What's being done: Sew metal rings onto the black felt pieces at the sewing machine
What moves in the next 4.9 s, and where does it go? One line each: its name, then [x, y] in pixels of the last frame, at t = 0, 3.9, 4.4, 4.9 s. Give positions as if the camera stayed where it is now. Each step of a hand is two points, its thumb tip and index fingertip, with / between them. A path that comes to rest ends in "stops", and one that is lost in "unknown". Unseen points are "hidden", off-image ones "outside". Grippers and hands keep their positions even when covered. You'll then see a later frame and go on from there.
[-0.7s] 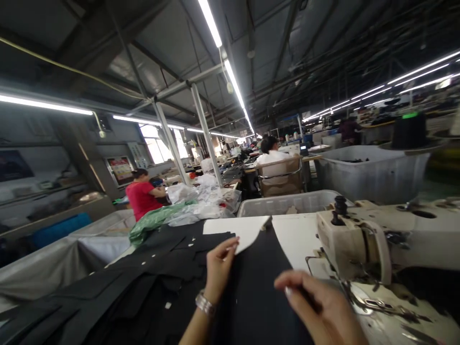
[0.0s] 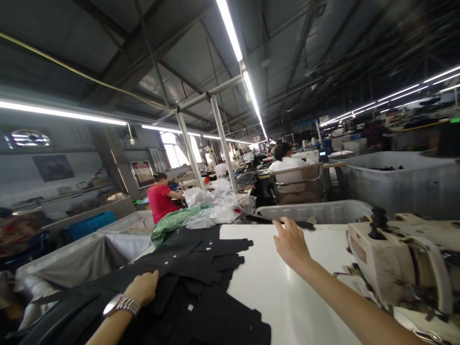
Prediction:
black felt piece: [162, 283] hidden [347, 319] [347, 319]
right hand: [280, 233]/[275, 221] outside outside outside

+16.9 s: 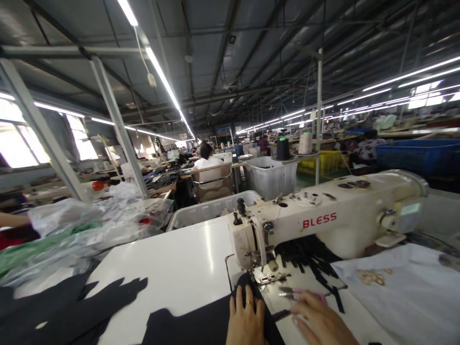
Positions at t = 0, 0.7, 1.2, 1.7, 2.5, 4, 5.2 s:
short black strap: [281, 314] [276, 314] [282, 316] [280, 315] [260, 305] [257, 305] [257, 308]
gold metal ring: hidden hidden hidden [363, 274] [267, 305] [256, 302] hidden
left hand: [263, 340]/[259, 301] [271, 322]/[277, 307] [265, 316]/[272, 318] [266, 316]/[272, 318] [258, 300]/[259, 307] [261, 309]/[258, 301] [257, 305]/[255, 312]
right hand: [308, 302]/[299, 304] [281, 307]/[284, 311] [373, 273]/[378, 276] [370, 272]/[369, 275] [268, 301]/[263, 303] [255, 303]/[259, 308] [261, 308]/[255, 311]

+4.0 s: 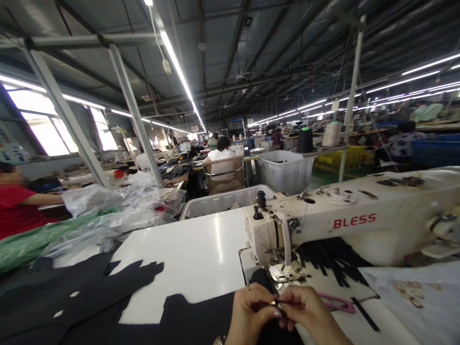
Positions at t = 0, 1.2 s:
left hand: [282, 311]/[277, 301] [277, 305]/[274, 312]
right hand: [274, 303]/[278, 308] [281, 310]/[274, 311]

